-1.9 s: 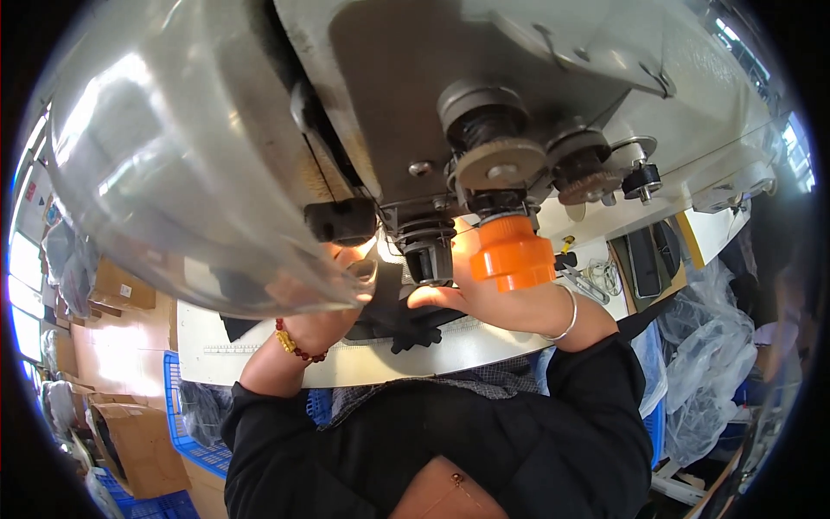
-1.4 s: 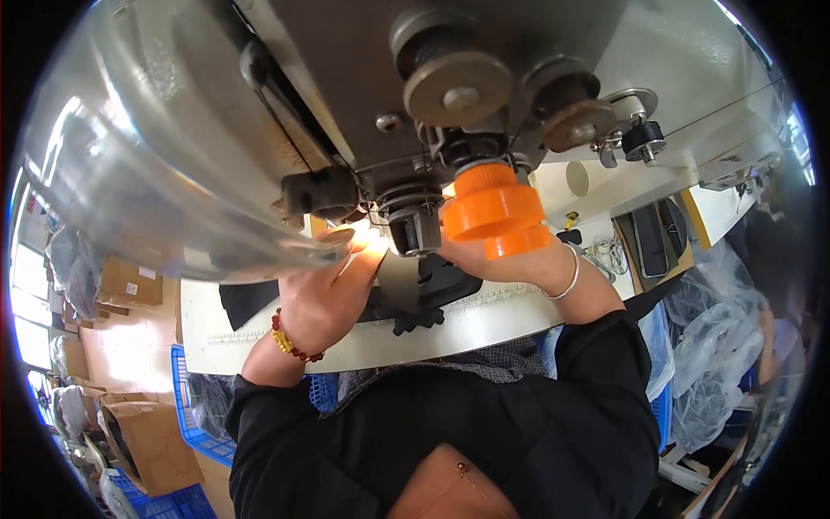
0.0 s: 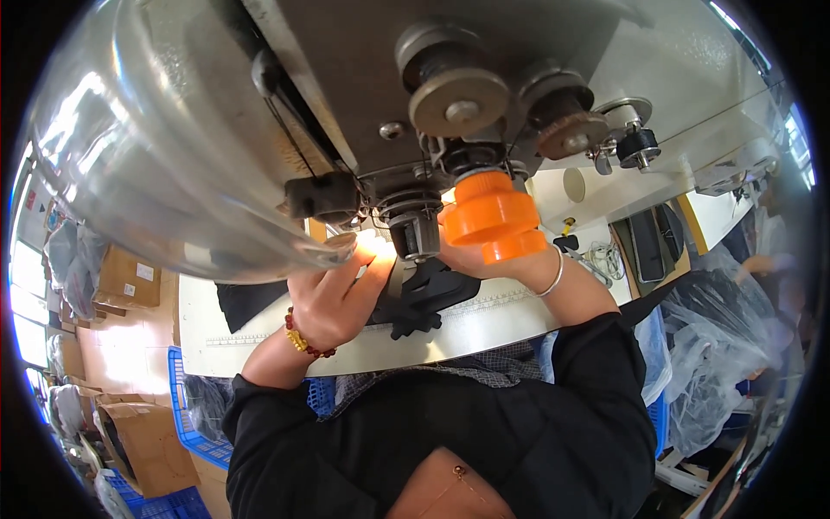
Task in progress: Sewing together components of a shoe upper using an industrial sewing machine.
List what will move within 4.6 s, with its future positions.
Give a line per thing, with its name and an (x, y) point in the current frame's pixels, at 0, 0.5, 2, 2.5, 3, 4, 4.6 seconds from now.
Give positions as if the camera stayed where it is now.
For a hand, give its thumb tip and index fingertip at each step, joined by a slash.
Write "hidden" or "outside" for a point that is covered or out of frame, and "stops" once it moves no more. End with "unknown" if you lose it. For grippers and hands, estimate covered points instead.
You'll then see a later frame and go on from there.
black curved shoe upper piece: (401, 275) (406, 271) (403, 281) (391, 278) (332, 289) (258, 302) (258, 302)
black rounded fabric panel: hidden hidden hidden hidden hidden (509, 255) (481, 252)
left hand: (370, 267)/(378, 256) (378, 275)/(386, 262) (354, 254)/(354, 241) (361, 245)/(356, 237) (327, 203)/(328, 186) (240, 315)/(234, 309) (352, 303)/(354, 297)
right hand: (443, 241)/(435, 230) (427, 251)/(416, 255) (423, 253)/(409, 234) (427, 243)/(411, 222) (492, 217)/(503, 217) (518, 272)/(525, 246) (499, 245)/(491, 235)

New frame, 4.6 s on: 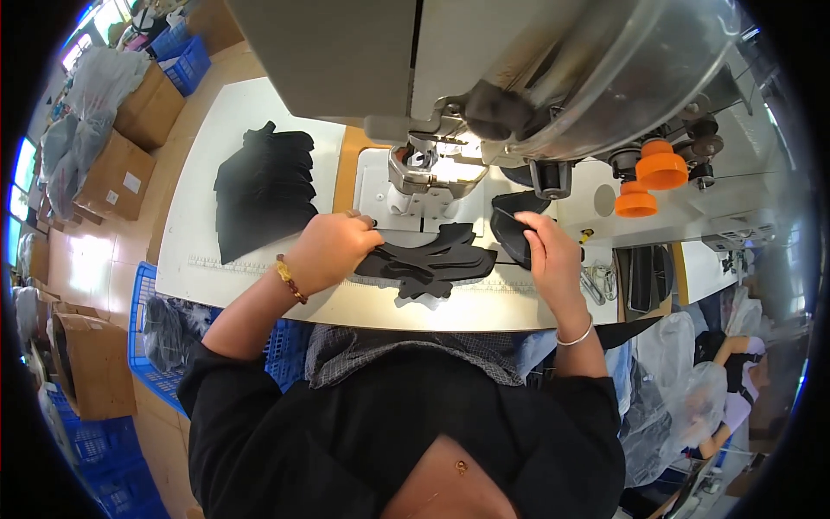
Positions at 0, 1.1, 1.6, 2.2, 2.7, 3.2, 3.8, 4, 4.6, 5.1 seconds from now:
black curved fabric strip: (415, 249) (458, 242) (456, 239) (460, 232) (451, 225) (451, 239) (424, 250) (444, 245) (443, 233) (433, 226)
black rounded fabric panel: (511, 234) hidden hidden hidden hidden (468, 232) (452, 216) (455, 222) (458, 219) hidden
left hand: (367, 250)/(371, 245) (392, 210)/(409, 191) (392, 205)/(408, 196) (401, 206)/(419, 181) (402, 204)/(424, 182) (402, 207)/(419, 189) (398, 198)/(414, 186) (413, 211)/(422, 199) (405, 211)/(402, 185) (406, 213)/(392, 189)
right hand: (528, 232)/(525, 220) (480, 210)/(493, 214) (478, 205)/(505, 214) (489, 202)/(510, 206) (487, 207)/(512, 214) (475, 224)/(471, 223) (473, 231)/(472, 224) (473, 230)/(475, 225) (477, 227)/(465, 218) (476, 218)/(469, 205)

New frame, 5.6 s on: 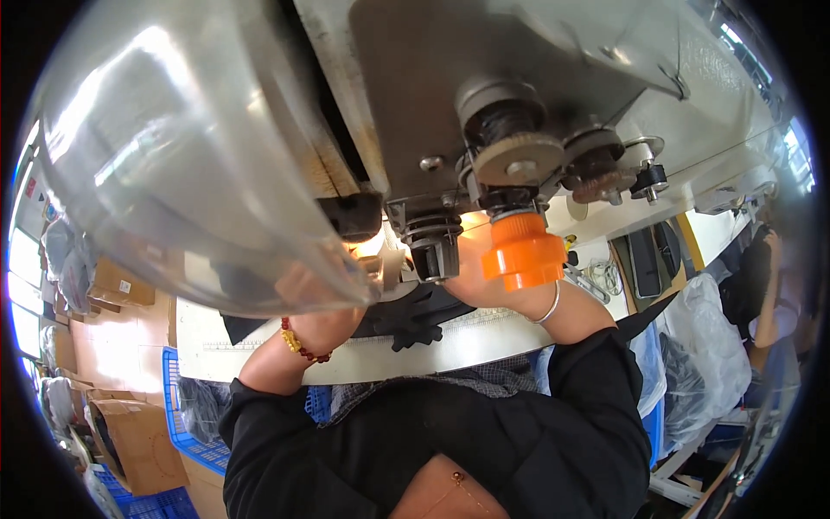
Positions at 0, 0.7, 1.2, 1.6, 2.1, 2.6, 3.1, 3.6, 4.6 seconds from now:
black curved fabric strip: (392, 270) (410, 286) (401, 283) (410, 276) (401, 298) (393, 295) (321, 286) (275, 279) (271, 303)
left hand: (370, 278)/(351, 239) (379, 286)/(389, 271) (378, 272)/(382, 258) (361, 259)/(371, 241) (363, 269)/(364, 253) (369, 257)/(368, 242) (330, 232)/(331, 216) (269, 205)/(277, 198) (273, 323)/(261, 306)
right hand: (424, 270)/(417, 253) (445, 265)/(432, 255) (424, 270)/(422, 258) (422, 278)/(429, 256) (424, 267)/(419, 246) (438, 257)/(416, 243) (491, 242)/(500, 247) (513, 289)/(522, 268) (521, 287)/(525, 265)

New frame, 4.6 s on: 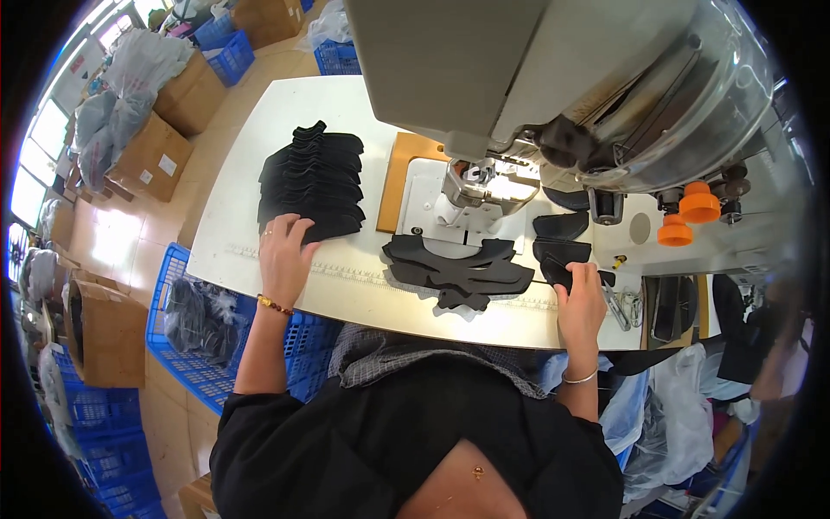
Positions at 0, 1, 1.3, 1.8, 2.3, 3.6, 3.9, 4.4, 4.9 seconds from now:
black curved fabric strip: (324, 223) (316, 195) (316, 195) hidden hidden hidden hidden hidden hidden
black curved fabric strip: (447, 259) (459, 264) (476, 258) (507, 252) (510, 249) (503, 244) (504, 234) (476, 263) (491, 262)
black rounded fabric panel: (558, 269) (551, 266) (526, 233) hidden hidden hidden hidden (505, 239) (501, 236)
left hand: (313, 246)/(308, 225) (414, 263)/(422, 253) (429, 248)/(451, 233) (458, 221)/(464, 211) (439, 211)/(461, 198) (454, 224)/(473, 207) (462, 219)/(478, 202) (446, 212)/(465, 198) (464, 218)/(467, 217)
right hand: (561, 289)/(572, 269) (567, 261)/(571, 259) (543, 224)/(540, 211) (512, 225)/(522, 222) (526, 226)/(544, 232) (527, 229)/(540, 235) (519, 235)/(532, 235) (514, 243)/(510, 237) (527, 252)/(517, 237)

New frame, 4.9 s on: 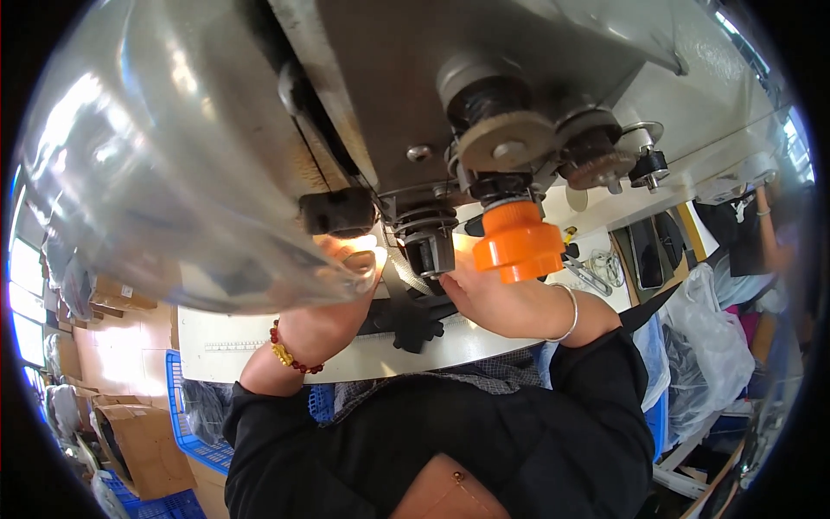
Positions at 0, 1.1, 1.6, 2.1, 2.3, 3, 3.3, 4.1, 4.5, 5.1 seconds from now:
black curved fabric strip: (405, 306) (394, 286) (387, 269) (407, 281) (405, 283) (389, 287) (385, 295) (379, 294) (311, 265) (257, 241)
left hand: (369, 270)/(368, 269) (366, 272)/(359, 260) (359, 279)/(344, 248) (377, 274)/(369, 262) (377, 278)/(370, 267) (361, 263)/(369, 243) (357, 269)/(365, 245) (361, 257)/(357, 249) (339, 207)/(335, 182) (250, 218)/(255, 221)
right hand: (445, 279)/(426, 269) (429, 272)/(412, 260) (424, 268)/(405, 246) (439, 257)/(419, 247) (435, 259)/(412, 246) (426, 260)/(422, 252) (425, 260)/(420, 252) (440, 255)/(428, 250) (511, 233)/(525, 230) (520, 286)/(528, 263)

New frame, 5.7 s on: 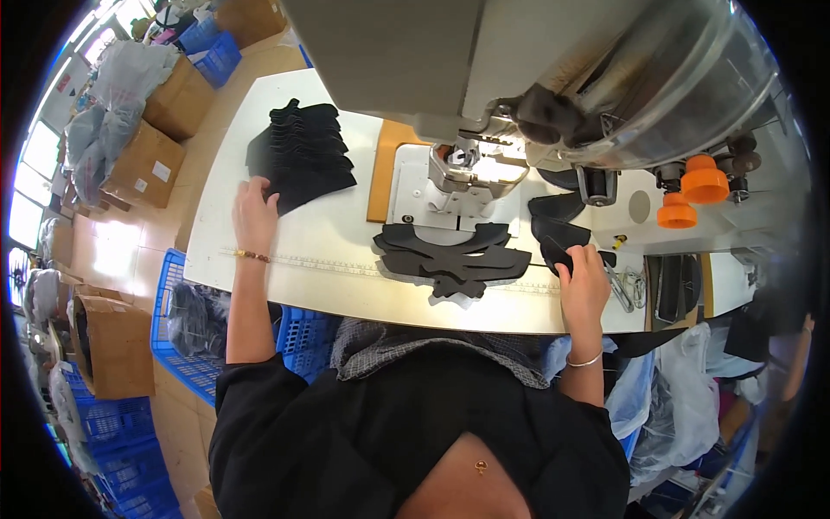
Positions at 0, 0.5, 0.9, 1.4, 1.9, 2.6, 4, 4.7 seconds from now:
black curved fabric strip: (444, 247) (452, 248) (461, 246) (497, 221) (498, 238) (506, 246) (494, 222) (440, 261)
black rounded fabric panel: (558, 256) (527, 231) (507, 204) (518, 216) hidden hidden hidden (487, 213)
left hand: (276, 195)/(273, 186) (412, 249)/(421, 235) (409, 242)/(422, 231) (451, 203)/(466, 194) (433, 206)/(442, 195) (437, 204)/(455, 187) (453, 208)/(469, 191) (442, 199)/(449, 182)
right hand: (562, 266)/(572, 256) (547, 225)/(545, 217) (525, 202)/(516, 199) (529, 202)/(523, 184) (527, 213)/(530, 213) (543, 208)/(555, 215) (517, 222)/(533, 223) (508, 227)/(503, 221)

